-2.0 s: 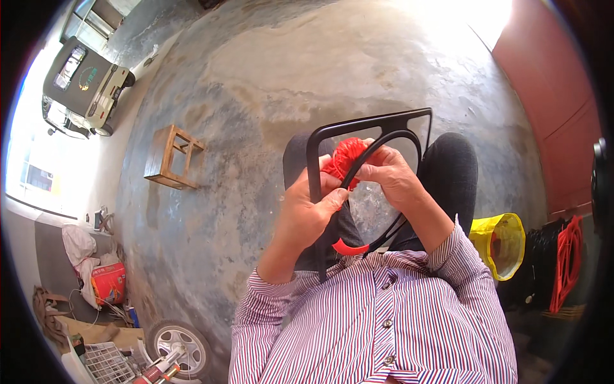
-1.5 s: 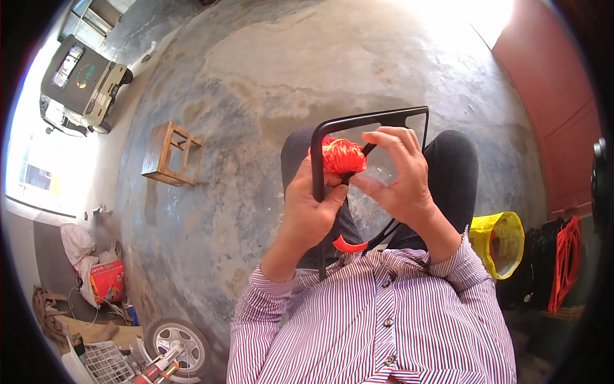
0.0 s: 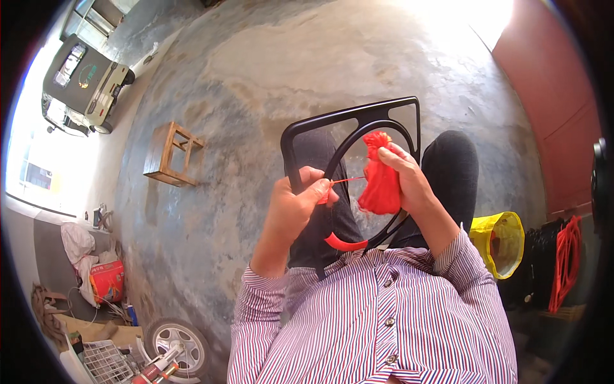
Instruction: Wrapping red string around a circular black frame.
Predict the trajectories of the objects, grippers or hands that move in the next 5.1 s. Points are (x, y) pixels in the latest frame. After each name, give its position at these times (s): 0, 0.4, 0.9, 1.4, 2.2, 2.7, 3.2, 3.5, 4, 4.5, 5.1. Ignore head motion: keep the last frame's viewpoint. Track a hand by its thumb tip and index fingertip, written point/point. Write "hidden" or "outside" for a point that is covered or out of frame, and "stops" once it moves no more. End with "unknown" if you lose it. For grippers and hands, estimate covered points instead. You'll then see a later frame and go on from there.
black plastic frame with ring: (359, 175) (364, 178) (372, 179) (366, 179) (364, 178) (357, 176) (367, 176) (370, 176) (375, 178) (360, 175) (338, 171)
bundle of red string: (380, 177) (334, 157) (348, 155) (356, 139) (410, 182) (397, 203) (364, 170) (343, 155) (359, 149) (395, 199) (397, 208)
left hand: (325, 179)/(329, 182) (334, 183)/(335, 182) (349, 185)/(349, 180) (341, 181)/(337, 176) (338, 178)/(334, 171) (323, 172)/(324, 178) (333, 180)/(334, 178) (339, 184)/(338, 173) (340, 185)/(342, 167) (335, 176)/(331, 174) (299, 172)/(303, 178)
right hand: (383, 148)/(373, 147) (362, 156)/(351, 146) (348, 172)/(354, 142) (365, 154)/(375, 124) (445, 175)/(404, 132) (413, 183)/(389, 167) (365, 159)/(362, 148) (371, 159)/(361, 144) (359, 167)/(370, 133) (398, 214)/(400, 176) (405, 188)/(392, 171)

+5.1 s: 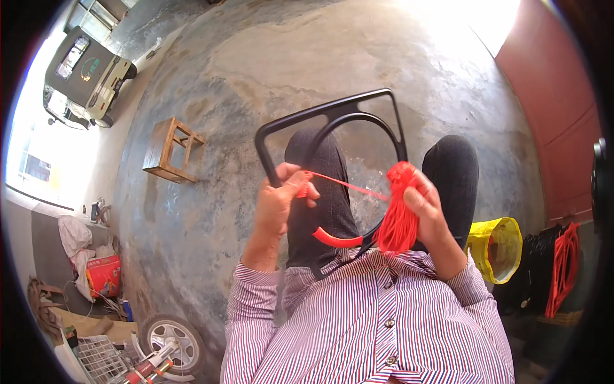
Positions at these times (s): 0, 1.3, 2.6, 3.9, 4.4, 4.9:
black plastic frame with ring: (342, 171) (372, 177) (348, 172) (359, 169) (361, 171) (383, 179)
bundle of red string: (399, 209) (345, 158) (366, 195) (362, 207) (361, 193) (352, 166)
left hand: (303, 170)/(306, 176) (353, 184)/(349, 156) (315, 175)/(319, 172) (311, 178)/(341, 197) (328, 187)/(341, 179) (307, 177)/(359, 189)
right hand: (408, 190)/(395, 173) (355, 178)/(354, 144) (361, 166)/(350, 152) (349, 183)/(343, 189) (354, 169)/(345, 164) (373, 175)/(365, 152)

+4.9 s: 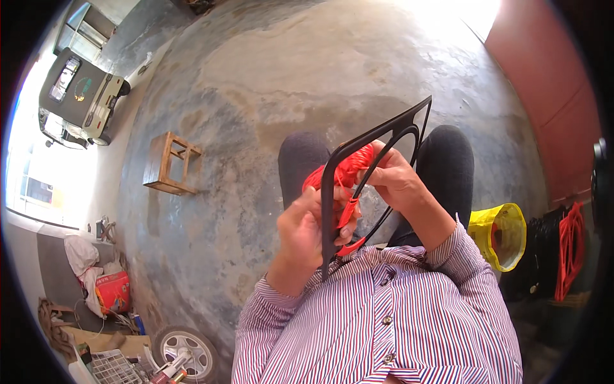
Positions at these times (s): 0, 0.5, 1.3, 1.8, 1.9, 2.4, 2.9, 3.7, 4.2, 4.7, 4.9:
black plastic frame with ring: (372, 178) (374, 177) (356, 174) (353, 175) (346, 174) (319, 177) (331, 170) (376, 182) (359, 175) (332, 172) (330, 173)
bundle of red string: (341, 168) (334, 176) (314, 177) (347, 163) (383, 160) (438, 179) (378, 194) (338, 186) (318, 179) (434, 161) (403, 189)
left hand: (296, 183)/(350, 190) (322, 185)/(355, 190) (297, 188)/(327, 184) (295, 191)/(329, 184) (288, 190)/(323, 179) (269, 185)/(295, 184) (295, 185)/(323, 179) (318, 189)/(357, 194) (321, 194)/(337, 191) (284, 193)/(307, 177) (283, 183)/(308, 179)
right hand: (362, 175)/(353, 152) (382, 186)/(345, 141) (368, 193)/(361, 165) (395, 180)/(387, 139) (436, 139)/(418, 111) (455, 141)/(426, 150) (367, 198)/(380, 179) (388, 181)/(367, 154) (350, 207)/(346, 164) (464, 123)/(431, 119) (424, 152)/(397, 161)

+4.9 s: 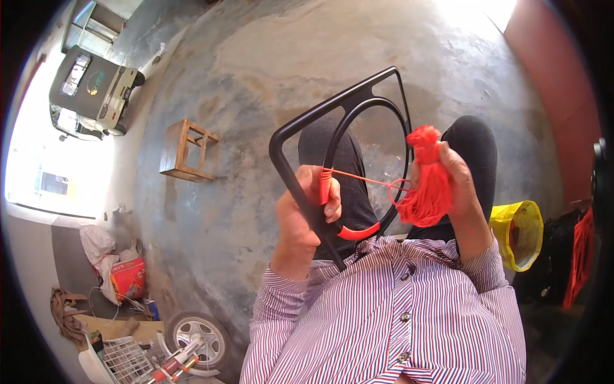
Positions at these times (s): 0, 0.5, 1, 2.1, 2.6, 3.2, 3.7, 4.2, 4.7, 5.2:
black plastic frame with ring: (351, 161) (355, 160) (389, 164) (407, 174) (375, 161) (350, 161) (353, 160) (380, 163) stops
bundle of red string: (426, 180) (420, 183) (394, 176) (366, 182) (327, 173) (428, 164) (393, 173) (343, 162) (336, 167) (338, 168)
left hand: (301, 171)/(328, 167) (314, 168)/(340, 174) (351, 176)/(377, 190) (347, 185)/(387, 181) (337, 186)/(360, 182) (292, 175)/(324, 164) (316, 175)/(349, 183) (312, 173)/(364, 178) (322, 181)/(362, 174) (335, 185)/(354, 179)
right hand: (448, 142)/(420, 150) (433, 147)/(412, 150) (386, 168)/(396, 156) (430, 194)/(380, 143) (385, 200)/(376, 155) (458, 144)/(442, 119) (386, 169)/(395, 148) (374, 166)/(355, 138) (387, 169)/(376, 137) (363, 201)/(368, 159)

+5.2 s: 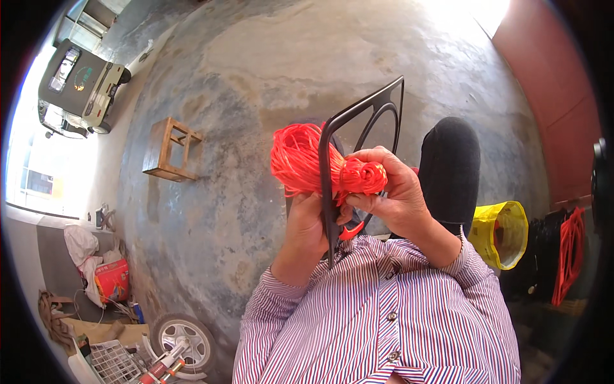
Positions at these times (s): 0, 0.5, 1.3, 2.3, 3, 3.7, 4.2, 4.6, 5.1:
black plastic frame with ring: (361, 163) (339, 161) (336, 158) (387, 172) (356, 161) (343, 158) (358, 158) (385, 164) (354, 157)
bundle of red string: (322, 167) (400, 152) (391, 164) (337, 177) (320, 169) (378, 185) (347, 165) (334, 168) (314, 169)
left hand: (319, 184)/(338, 179) (286, 186)/(315, 159) (295, 170)/(320, 175) (310, 169)/(370, 176) (301, 183)/(338, 173) (289, 172)/(319, 172) (331, 183)/(347, 165) (301, 172)/(372, 183) (308, 186)/(340, 174)
right hand: (347, 201)/(353, 158) (446, 137)/(422, 113) (405, 150)/(411, 128) (375, 173)/(351, 158) (350, 192)/(347, 149) (374, 175)/(372, 164) (348, 157)/(349, 140) (395, 184)/(357, 145) (375, 186)/(363, 154)

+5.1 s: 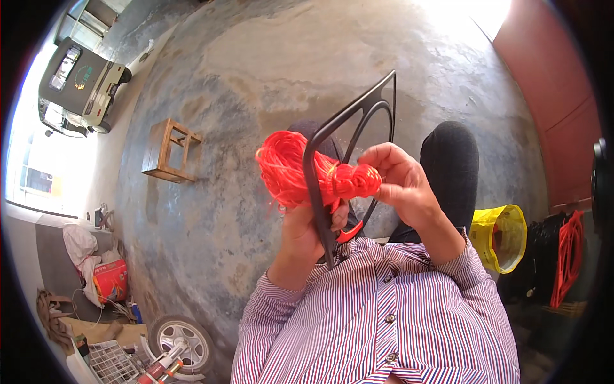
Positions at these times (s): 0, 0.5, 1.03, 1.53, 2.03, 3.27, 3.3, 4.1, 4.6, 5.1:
black plastic frame with ring: (353, 161) (350, 162) (371, 164) (350, 165) (351, 167) (324, 163) (325, 163) (350, 166) (383, 168) (398, 190)
bundle of red string: (313, 173) (366, 155) (410, 144) (383, 180) (474, 115) (391, 186) (391, 186) (364, 183) (333, 155) (350, 209)
left hand: (307, 190)/(339, 179) (304, 192)/(327, 197) (314, 190)/(354, 168) (299, 178)/(329, 163) (321, 182)/(330, 164) (276, 172)/(306, 187) (276, 171)/(305, 188) (311, 180)/(343, 182) (299, 175)/(363, 194) (337, 201)/(364, 187)
right hand: (374, 191)/(362, 159) (413, 155)/(393, 126) (478, 118)/(440, 96) (440, 162)/(402, 135) (518, 104)/(492, 80) (402, 144)/(381, 150) (401, 145)/(381, 151) (349, 165)/(361, 159) (362, 127)/(329, 129) (369, 201)/(355, 190)

